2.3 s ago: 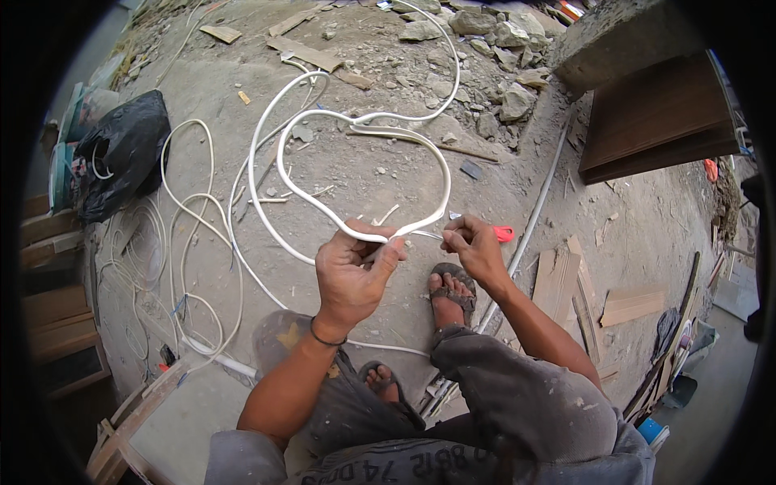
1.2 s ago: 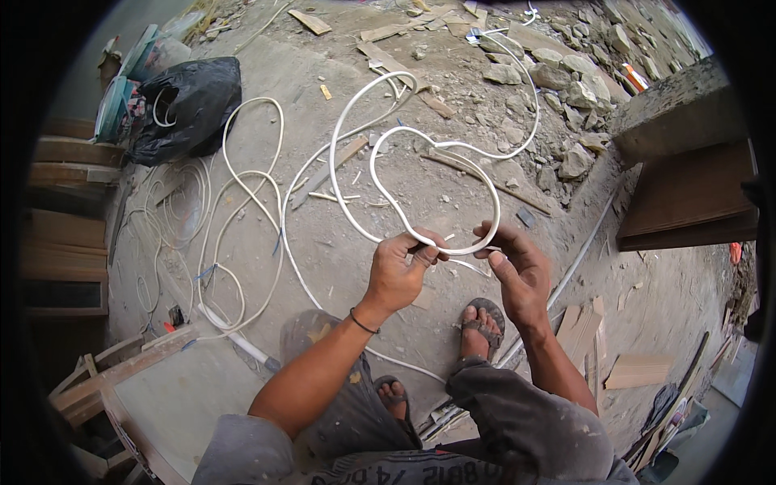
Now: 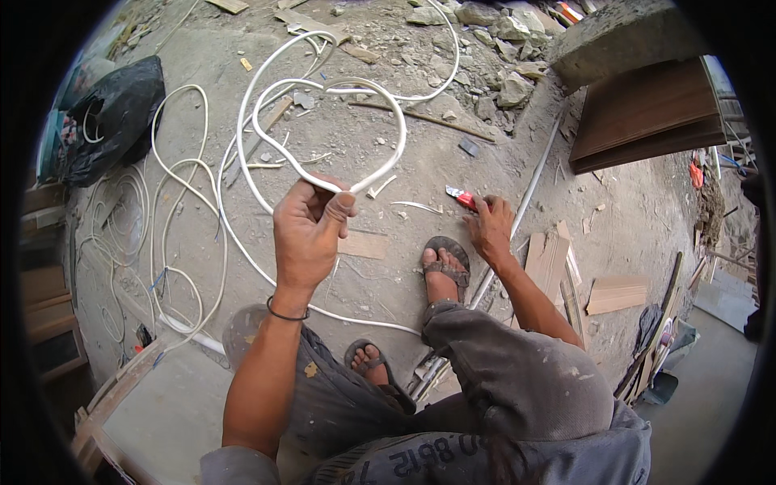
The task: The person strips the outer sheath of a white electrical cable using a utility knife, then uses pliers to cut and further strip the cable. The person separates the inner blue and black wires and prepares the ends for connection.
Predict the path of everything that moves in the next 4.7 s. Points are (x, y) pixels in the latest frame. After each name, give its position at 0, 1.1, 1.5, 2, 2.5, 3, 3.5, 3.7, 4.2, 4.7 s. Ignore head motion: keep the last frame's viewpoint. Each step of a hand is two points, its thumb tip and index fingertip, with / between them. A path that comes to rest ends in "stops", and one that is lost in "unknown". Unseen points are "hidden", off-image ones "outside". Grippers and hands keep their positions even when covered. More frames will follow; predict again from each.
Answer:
white electrical cable: (346, 192) (422, 165) (430, 173) (428, 174) (425, 167) (416, 168) (398, 162) (400, 166) (405, 170) (393, 220)
red utility knife: (467, 200) (471, 187) (477, 196) (464, 188) (465, 189) (461, 199) (445, 190) (433, 180) (430, 180) (426, 223)
left hand: (349, 193)/(344, 194) (425, 177)/(419, 172) (423, 181)/(419, 176) (419, 187)/(421, 182) (408, 176)/(413, 177) (400, 175)/(405, 182) (384, 170)/(393, 179) (388, 178)/(397, 189) (399, 183)/(399, 192) (371, 224)/(368, 237)
right hand: (470, 217)/(478, 200) (456, 186)/(437, 163) (457, 191)/(440, 176) (445, 205)/(435, 176) (447, 204)/(431, 173) (438, 201)/(418, 171) (432, 213)/(424, 160) (419, 205)/(410, 159) (419, 200)/(413, 175) (416, 253)/(403, 216)

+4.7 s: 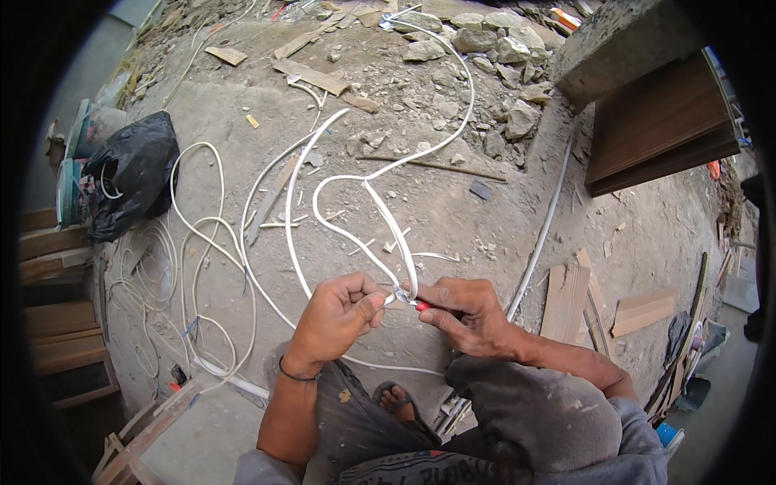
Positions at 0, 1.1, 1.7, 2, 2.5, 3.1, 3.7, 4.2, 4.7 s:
white electrical cable: (401, 292) (405, 241) (390, 253) (397, 251) (400, 251) (412, 256) (408, 248) (409, 251) (370, 218)
red utility knife: (426, 307) (439, 249) (463, 298) (449, 292) (426, 280) (444, 294) (444, 294) (443, 292) (500, 279)
long curved white sheath offcut: hidden hidden (420, 255) (447, 243) (444, 222) (451, 223) (451, 223) (459, 230) (516, 217)
left hand: (381, 298)/(379, 308) (364, 250)/(378, 248) (392, 247)/(387, 240) (393, 249)/(391, 242) (395, 249)/(393, 240) (413, 260)/(410, 249) (403, 249)/(398, 238) (405, 255)/(401, 243) (360, 215)/(357, 209)
right hand: (425, 320)/(410, 288) (412, 261)/(416, 253) (450, 258)/(439, 261) (422, 273)/(410, 270) (421, 273)/(414, 255) (430, 262)/(423, 257) (434, 264)/(419, 250) (428, 258)/(423, 257) (482, 243)/(478, 254)

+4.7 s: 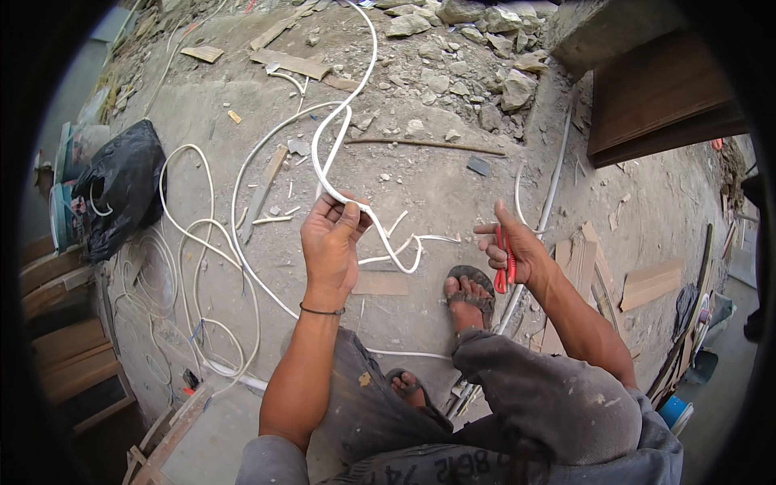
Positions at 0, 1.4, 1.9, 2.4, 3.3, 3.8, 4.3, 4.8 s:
white electrical cable: (361, 207) (427, 248) (395, 261) (390, 275) (389, 254) (338, 271) (369, 261) (373, 276)
red utility knife: (504, 261) (445, 272) (401, 259) (405, 261) (385, 279) (367, 294) stops
long curved white sheath offcut: (518, 194) (510, 214) stops
left hand: (351, 205)/(347, 199) (426, 276)/(423, 276) (367, 297)/(372, 293) (363, 312)/(371, 302) (383, 269)/(383, 265) (331, 301)/(352, 290) (366, 283)/(371, 280) (360, 303)/(357, 294)
right hand: (483, 223)/(480, 235) (437, 205)/(427, 215) (391, 179)/(389, 191) (414, 192)/(408, 197) (393, 248)/(397, 255) (423, 227)/(431, 230) (367, 272)/(373, 272) (437, 210)/(444, 210)

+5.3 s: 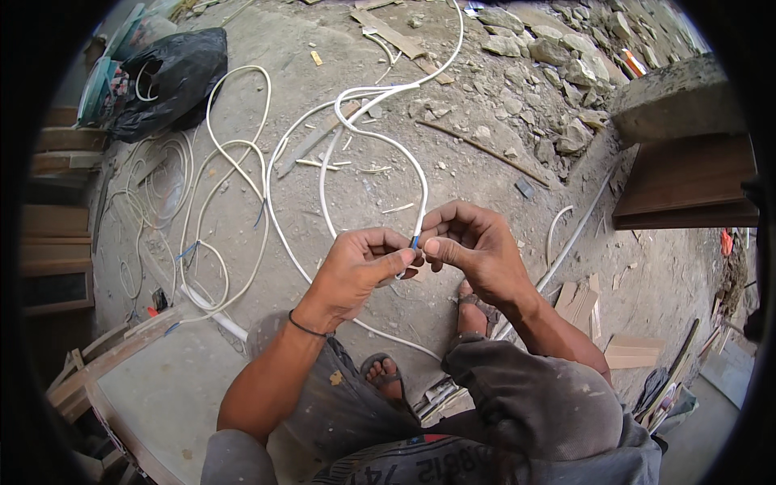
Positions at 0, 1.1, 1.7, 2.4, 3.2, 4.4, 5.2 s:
white electrical cable: (415, 244) (423, 257) (434, 246) (430, 246) (416, 244) (400, 197) (401, 204)
short white sheath strip: hidden hidden hidden (508, 189) (497, 219) stops
left hand: (410, 254)/(415, 252) (388, 225)/(388, 229) (421, 229)/(420, 234) (414, 270)/(408, 270) (424, 251)/(418, 250) (312, 191)/(339, 202) (430, 288)/(424, 260)
right hand: (433, 242)/(433, 235) (425, 255)/(433, 261) (445, 239)/(451, 234) (517, 177)/(510, 159) (422, 261)/(425, 244) (435, 239)/(425, 234) (465, 204)/(466, 202)

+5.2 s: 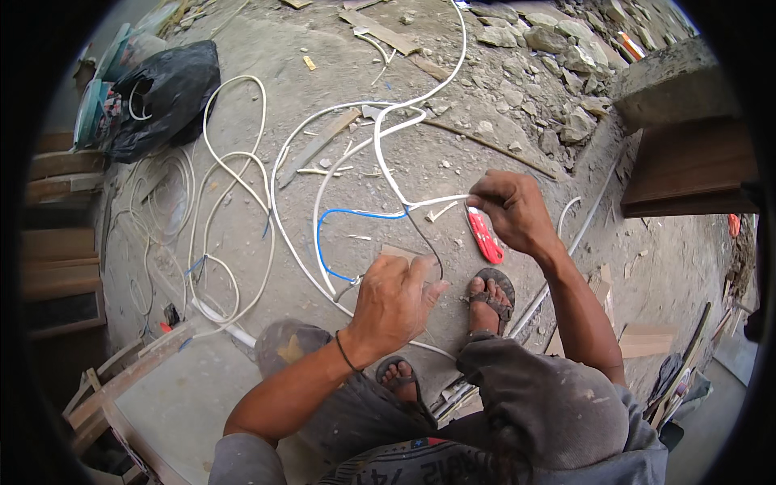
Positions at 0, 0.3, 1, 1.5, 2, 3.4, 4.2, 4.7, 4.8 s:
white electrical cable: (406, 210) (435, 220) (424, 207) (389, 195) (423, 202) (451, 194) (510, 181) (507, 168) (516, 168)
slender white sheath strip: (439, 200) (475, 139) (453, 168) stops
left hand: (440, 294)/(433, 266) (452, 313)/(453, 293) (411, 264)/(431, 263) (390, 235)/(401, 241) (422, 258)/(416, 240) (432, 268)/(439, 255) (467, 263)/(469, 254) (439, 232)/(453, 222) (430, 220)/(463, 216)
right hand: (471, 205)/(473, 202) (507, 175)/(510, 163) (410, 228)/(404, 227) (417, 224)/(415, 219) (428, 220)/(435, 221) (519, 168)/(523, 170) (517, 189)/(498, 187) (543, 218)/(522, 216) (555, 218)/(538, 218)

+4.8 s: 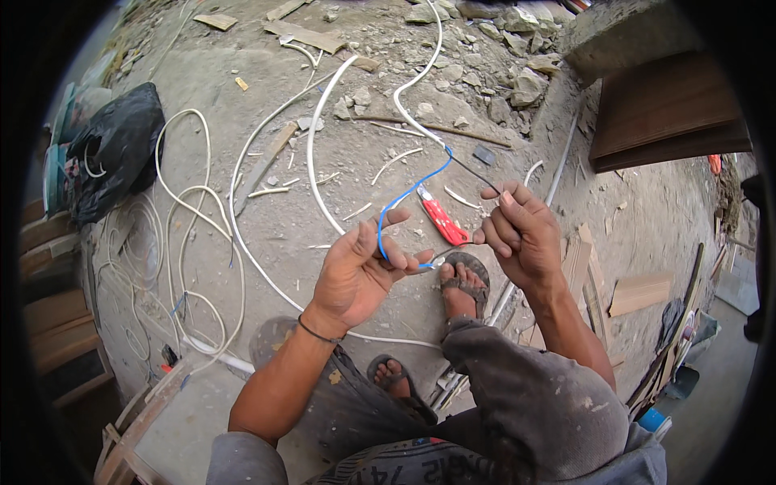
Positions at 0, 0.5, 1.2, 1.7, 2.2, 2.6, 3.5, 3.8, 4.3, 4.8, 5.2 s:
white electrical cable: (449, 150) (402, 192) (408, 196) (417, 159) (432, 166) (401, 176) (412, 185) (426, 192) (410, 210) (382, 203) (385, 202)
left hand: (363, 226)/(401, 213) (371, 183)/(395, 164) (415, 188)/(429, 189) (393, 184)/(428, 188) (342, 187)/(355, 198) (317, 191)/(340, 187) (429, 255)/(381, 167) (426, 226)/(398, 183) (414, 215)/(389, 200) (379, 194)/(383, 196) (384, 198)/(377, 195)
right hand: (505, 194)/(486, 197) (481, 224)/(465, 240) (490, 202)/(491, 212) (510, 179)/(503, 182) (501, 186)/(498, 193) (477, 187)/(459, 182) (486, 196)/(473, 194) (453, 231)/(447, 189) (426, 224)/(419, 205) (437, 214)/(422, 185) (411, 225)/(411, 205)

